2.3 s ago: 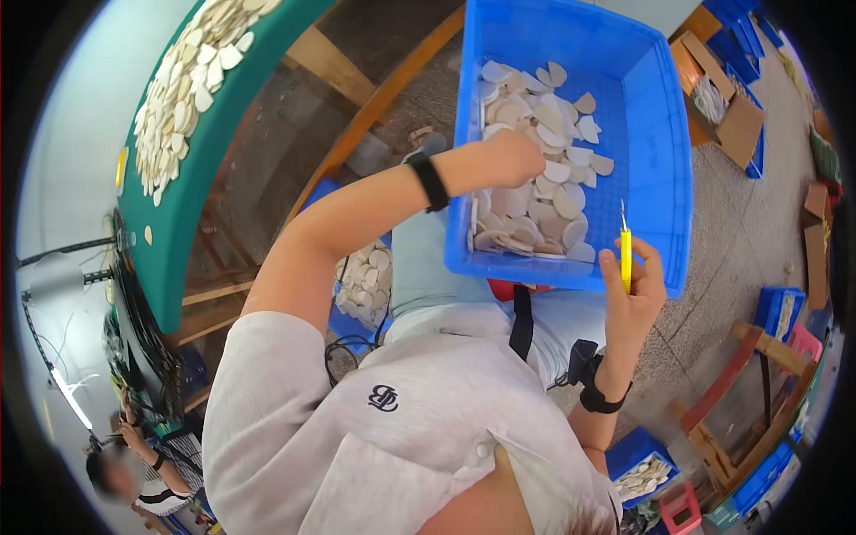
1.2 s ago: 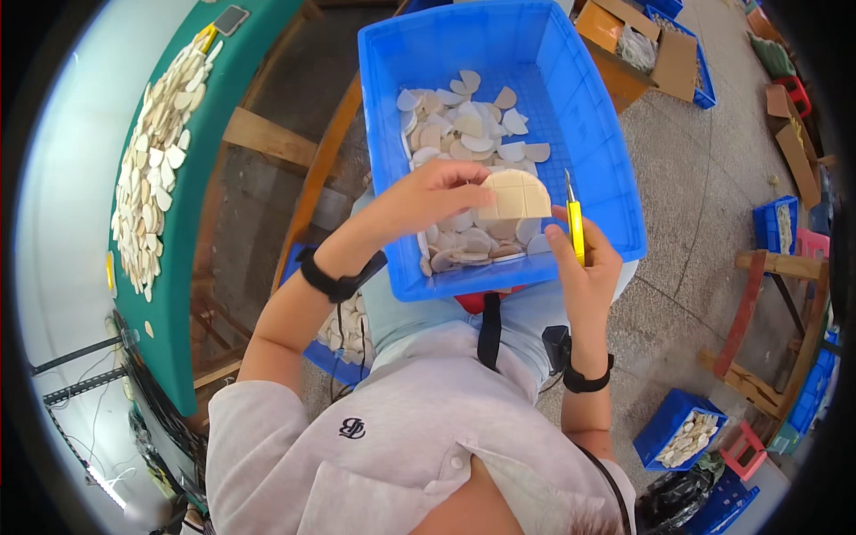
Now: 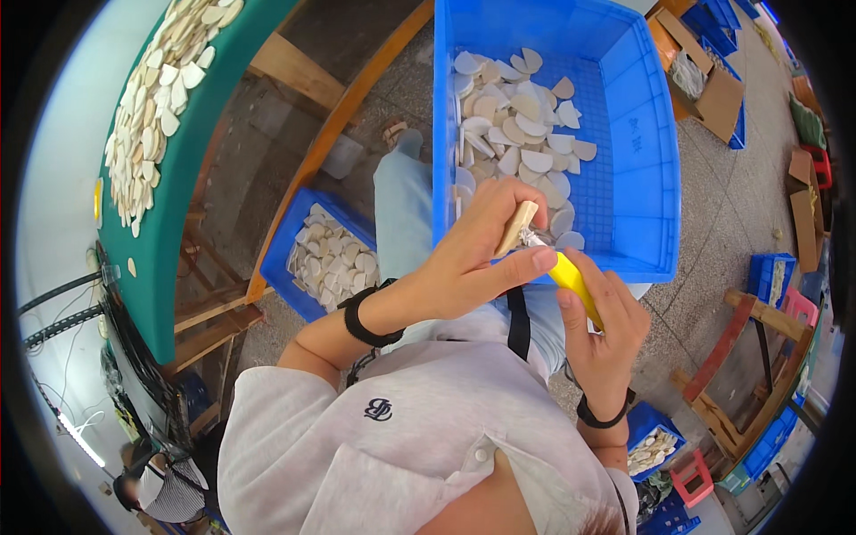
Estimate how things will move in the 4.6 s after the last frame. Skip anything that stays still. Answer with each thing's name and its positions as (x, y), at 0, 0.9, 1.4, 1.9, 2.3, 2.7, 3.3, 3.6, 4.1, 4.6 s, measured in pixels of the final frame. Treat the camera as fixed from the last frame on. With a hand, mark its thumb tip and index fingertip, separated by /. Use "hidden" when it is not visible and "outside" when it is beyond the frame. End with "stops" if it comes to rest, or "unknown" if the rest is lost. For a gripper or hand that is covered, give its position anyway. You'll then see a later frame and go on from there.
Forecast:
yellow-handled craft knife: (567, 276) (557, 266) (555, 267) (580, 256) (556, 265) (550, 265) (577, 245) (577, 252) (548, 264) (541, 267)
beige half-moon piece: (516, 227) (502, 234) (501, 235) (491, 231) (504, 209) (497, 232) (485, 228) (480, 234) (485, 228) (496, 224)
left hand: (547, 259)/(541, 223) (539, 241)/(522, 231) (536, 239)/(518, 233) (504, 200)/(506, 240) (500, 200)/(514, 232) (532, 238)/(516, 232) (499, 195)/(496, 238) (489, 176)/(490, 233) (469, 165)/(503, 229) (525, 237)/(521, 224)
right hand: (556, 293)/(576, 251) (547, 284)/(570, 241) (545, 287)/(566, 244) (568, 269)/(586, 236) (549, 283)/(567, 245) (542, 289)/(563, 248) (566, 258)/(584, 230) (573, 263)/(586, 235) (544, 279)/(557, 246) (533, 289)/(553, 249)

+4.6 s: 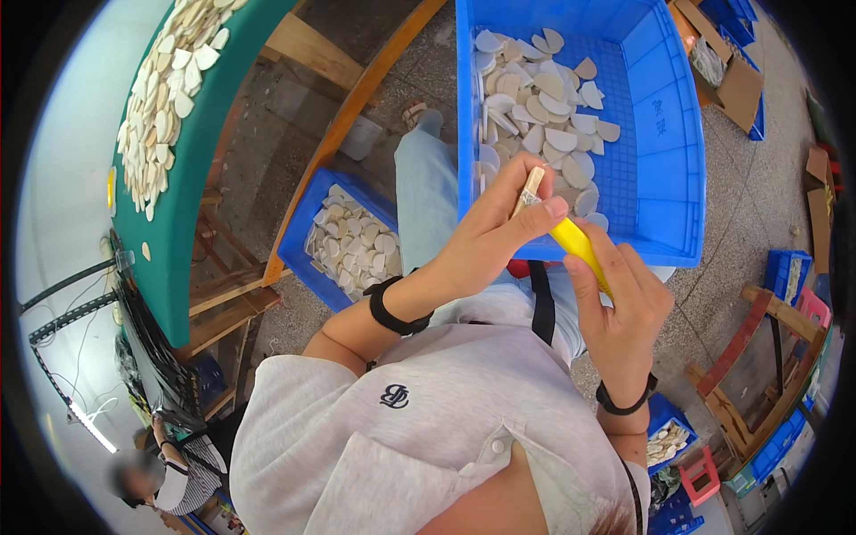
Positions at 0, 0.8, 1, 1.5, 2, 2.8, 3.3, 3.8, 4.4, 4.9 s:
yellow-handled craft knife: (572, 241) (590, 234) (584, 245) (579, 234) (617, 235) (624, 213) (639, 221) (678, 266) (669, 233) (635, 242)
beige half-moon piece: (527, 194) (522, 205) (524, 208) (518, 210) (505, 216) (136, 106) hidden hidden hidden hidden
cream half-moon piece: hidden hidden hidden hidden hidden hidden hidden hidden (633, 205) (584, 215)
left hand: (558, 207)/(552, 196) (573, 229)/(548, 212) (571, 226)/(549, 209) (564, 216)/(535, 219) (515, 163)/(511, 217) (127, 123)/(151, 98) (429, 51)/(446, 24) (535, 140)/(531, 138) (624, 223)/(622, 199) (579, 235)/(600, 219)
right hand: (564, 264)/(586, 223) (583, 252)/(602, 218) (572, 263)/(592, 226) (573, 257)/(594, 221) (611, 247)/(626, 223) (627, 228)/(633, 204) (638, 235)/(644, 211) (674, 276)/(681, 258) (648, 237)/(660, 220) (608, 252)/(623, 222)

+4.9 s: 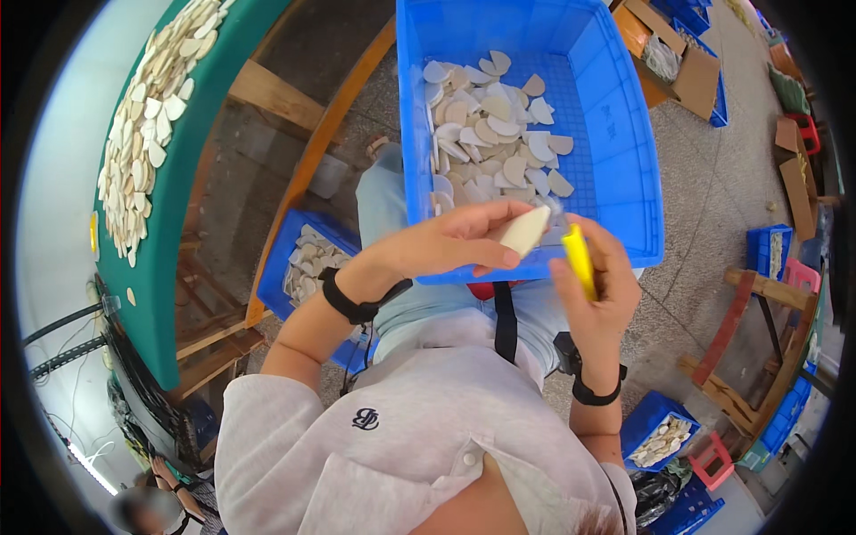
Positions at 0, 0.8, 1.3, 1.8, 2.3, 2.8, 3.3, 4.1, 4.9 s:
yellow-handled craft knife: (578, 253) (528, 270) (521, 268) (516, 274) (523, 247) (535, 257) (519, 270) (522, 252) (517, 269)
cream half-moon piece: (523, 234) (472, 235) (465, 242) (458, 246) (449, 243) (442, 235) (458, 238) (453, 248) (463, 238)
left hand: (516, 254)/(542, 235) (505, 253)/(498, 230) (498, 246)/(487, 234) (494, 250)/(482, 238) (466, 231)/(472, 236) (430, 187)/(461, 240) (494, 243)/(479, 236) (492, 247)/(468, 242) (471, 223)/(483, 247)
right hand: (551, 266)/(563, 235) (519, 289)/(535, 247) (515, 289)/(530, 245) (511, 296)/(525, 252) (514, 270)/(531, 230) (529, 271)/(542, 235) (514, 294)/(527, 248) (513, 277)/(531, 238) (514, 288)/(525, 249)

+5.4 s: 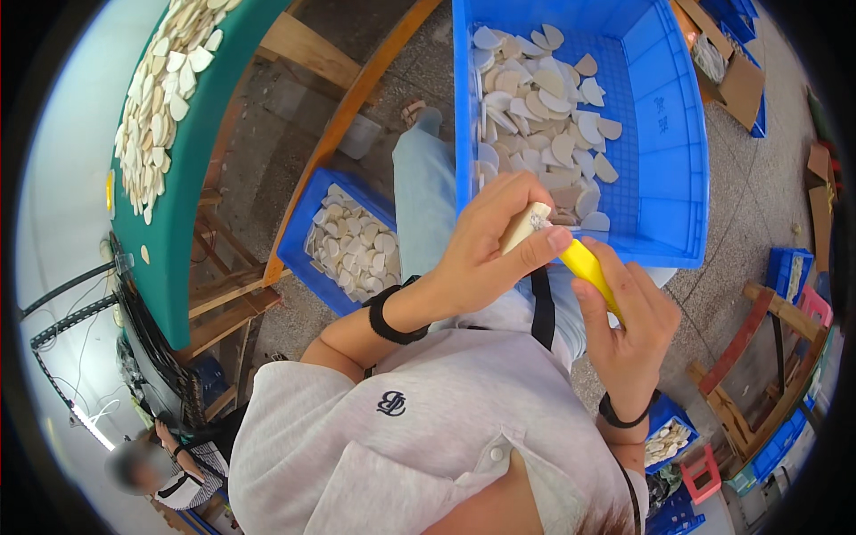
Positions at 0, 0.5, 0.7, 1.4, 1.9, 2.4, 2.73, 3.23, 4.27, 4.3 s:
yellow-handled craft knife: (582, 262) (573, 250) (607, 238) (616, 240) (623, 221) (615, 220) (677, 253) (695, 280) (621, 253) (616, 254)
cream half-moon piece: (524, 226) (510, 226) (516, 215) (515, 214) (344, 134) hidden hidden hidden hidden hidden
left hand: (566, 240)/(545, 227) (556, 229)/(528, 218) (529, 196)/(527, 220) (519, 154)/(519, 217) (313, 111)/(341, 95) (275, 19)/(307, 2) (566, 101)/(580, 96) (574, 150)/(568, 144) (594, 234)/(590, 208) (591, 238)/(586, 207)
right hand: (573, 286)/(595, 242) (565, 276)/(587, 234) (593, 254)/(609, 222) (613, 254)/(620, 222) (622, 236)/(619, 216) (616, 237)/(618, 216) (671, 265)/(672, 246) (689, 291)/(691, 272) (614, 266)/(630, 230) (609, 267)/(625, 230)

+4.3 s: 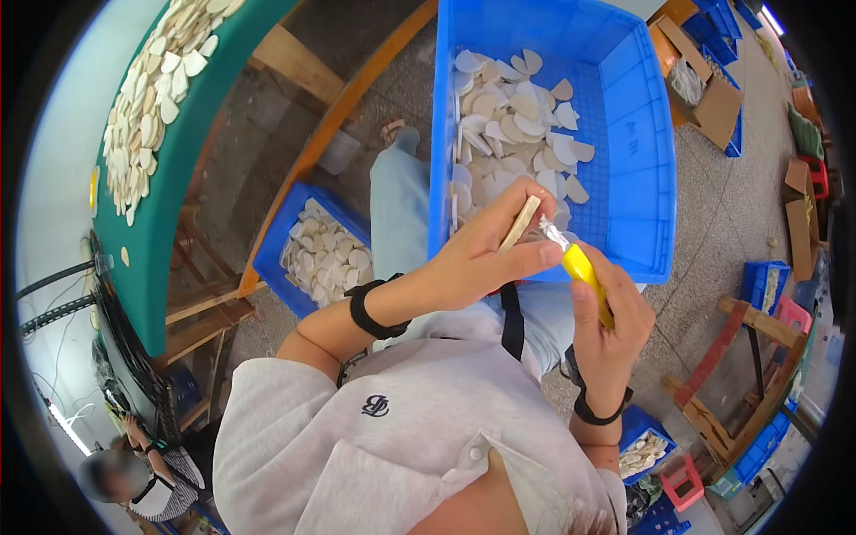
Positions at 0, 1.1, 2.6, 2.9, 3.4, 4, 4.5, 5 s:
yellow-handled craft knife: (579, 267) (564, 268) (550, 269) (552, 261) (548, 268) (551, 262) (548, 255) (600, 253)
beige half-moon piece: (520, 223) (517, 223) (508, 226) (503, 231) (503, 227) (499, 227) (494, 231) (486, 234)
left hand: (555, 252)/(551, 224) (559, 251)/(530, 226) (546, 244)/(529, 233) (541, 242)/(519, 231) (539, 244)/(520, 234) (536, 237)/(516, 234) (532, 231)/(509, 240) (487, 191)/(497, 239)
right hand: (573, 279)/(589, 245) (554, 280)/(575, 243) (541, 287)/(562, 251) (545, 278)/(564, 244) (540, 287)/(559, 250) (543, 278)/(564, 246) (541, 276)/(561, 244) (596, 264)/(605, 242)

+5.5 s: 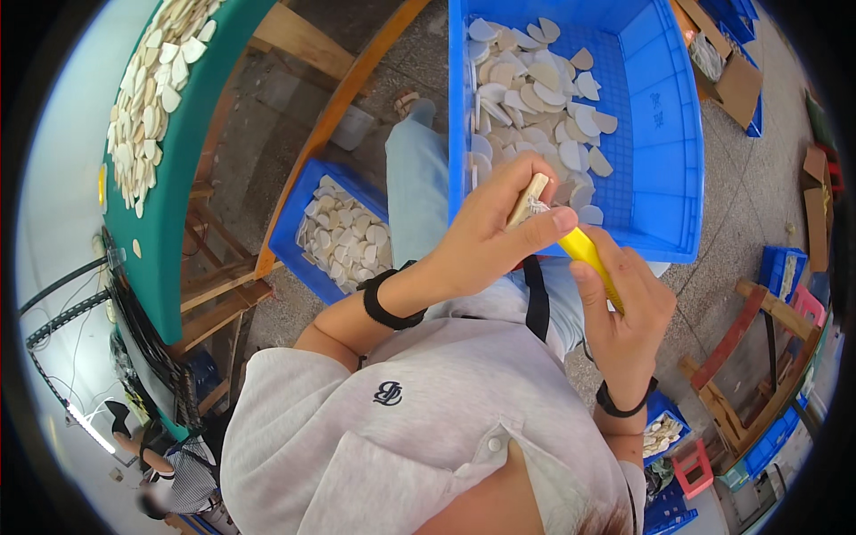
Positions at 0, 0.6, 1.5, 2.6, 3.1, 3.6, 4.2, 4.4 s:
yellow-handled craft knife: (579, 247) (584, 232) (584, 248) (579, 237) (572, 237) (612, 223) (579, 242) (576, 242)
beige half-moon piece: (528, 201) (528, 205) (531, 202) (532, 184) (527, 197) (512, 209) (522, 205) (518, 212)
left hand: (568, 215)/(549, 204) (572, 216)/(540, 199) (570, 234)/(546, 206) (541, 173)/(550, 208) (562, 209)/(540, 205) (515, 160)/(526, 215) (561, 215)/(547, 218) (561, 214)/(538, 224)
right hand: (574, 264)/(592, 228) (577, 253)/(597, 220) (572, 267)/(591, 229) (576, 255)/(593, 221) (566, 259)/(585, 223) (609, 235)/(623, 212) (573, 260)/(588, 229) (572, 261)/(590, 228)

